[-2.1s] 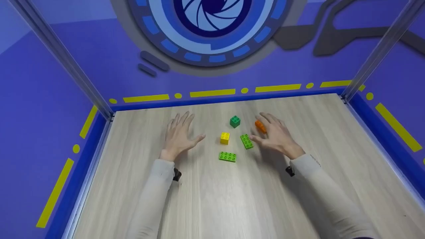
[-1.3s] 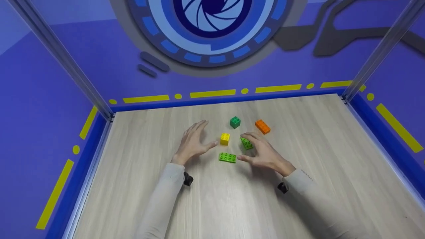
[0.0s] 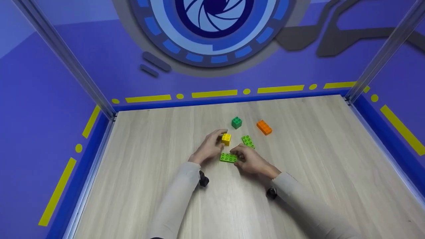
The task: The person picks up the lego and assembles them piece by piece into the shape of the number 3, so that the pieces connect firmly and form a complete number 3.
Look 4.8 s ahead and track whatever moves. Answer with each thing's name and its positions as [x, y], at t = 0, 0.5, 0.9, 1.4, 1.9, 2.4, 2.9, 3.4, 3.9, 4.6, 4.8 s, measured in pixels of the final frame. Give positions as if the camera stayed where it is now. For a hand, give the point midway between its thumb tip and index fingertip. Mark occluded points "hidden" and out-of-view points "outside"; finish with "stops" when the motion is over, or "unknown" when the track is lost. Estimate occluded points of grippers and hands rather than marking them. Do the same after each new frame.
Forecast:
lime green flat lego plate: [229, 158] [231, 159] [234, 162] [237, 164] [236, 164] [237, 164] [237, 166] [238, 166] [238, 166] [235, 163] [234, 163]
yellow square lego brick: [226, 139] [225, 139] [225, 140] [227, 144] [229, 148] [234, 153] [239, 157] [241, 158] stops
left hand: [227, 139] [226, 139] [225, 140] [227, 145] [230, 150] [236, 154] [240, 158] [242, 160] stops
right hand: [234, 161] [236, 162] [240, 164] [242, 166] stops

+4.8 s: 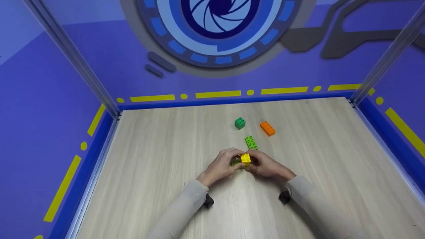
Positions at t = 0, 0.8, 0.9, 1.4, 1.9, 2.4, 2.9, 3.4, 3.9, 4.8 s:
left hand: [248, 162] [248, 162] [249, 162] [249, 162] [248, 163] [243, 167] stops
right hand: [246, 167] [245, 167] [245, 167] [245, 168] [245, 167] [245, 169] [246, 169] [246, 168] [251, 159] [256, 141]

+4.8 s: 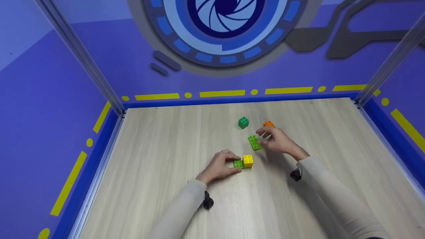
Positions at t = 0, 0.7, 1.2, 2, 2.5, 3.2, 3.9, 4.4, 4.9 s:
orange rectangular lego brick: [269, 125] [271, 127] [270, 126] [271, 126] [270, 124] [270, 125] [267, 128] [261, 133] [254, 137]
right hand: [259, 140] [267, 129] [269, 126] [271, 128] [270, 126] [270, 127] [265, 130] [258, 135] [253, 141]

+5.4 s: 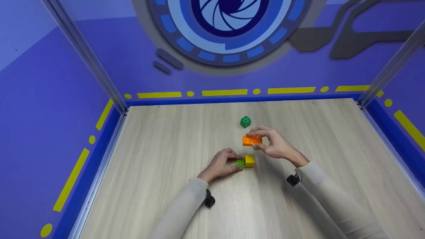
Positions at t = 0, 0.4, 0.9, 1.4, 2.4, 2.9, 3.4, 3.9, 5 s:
orange rectangular lego brick: [252, 140] [249, 145] [247, 150] [246, 155] stops
right hand: [251, 144] [248, 149] [247, 153] [246, 157] [247, 158] [247, 159] [246, 159] [247, 159] [248, 154]

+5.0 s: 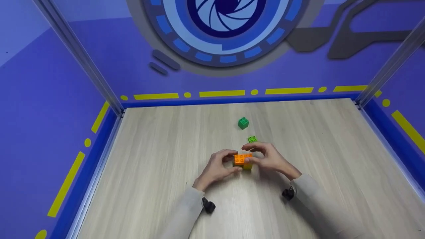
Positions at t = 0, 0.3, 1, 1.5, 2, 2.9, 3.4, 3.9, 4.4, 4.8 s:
right hand: [246, 156] [247, 149] [249, 135] [246, 126] [244, 123] [244, 123] [246, 121] [247, 121] [248, 122] [247, 125]

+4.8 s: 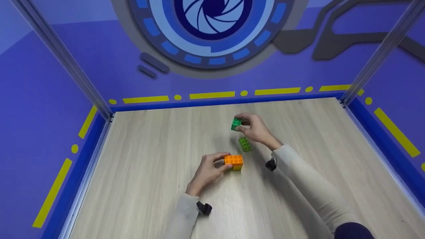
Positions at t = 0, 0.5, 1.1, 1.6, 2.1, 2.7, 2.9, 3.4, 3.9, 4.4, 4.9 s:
dark green square lego brick: [236, 125] [234, 128] [236, 135] [238, 142] [237, 147] [237, 152] [237, 154] stops
right hand: [237, 125] [235, 129] [236, 136] [238, 143] [238, 149] [238, 154] [238, 155] stops

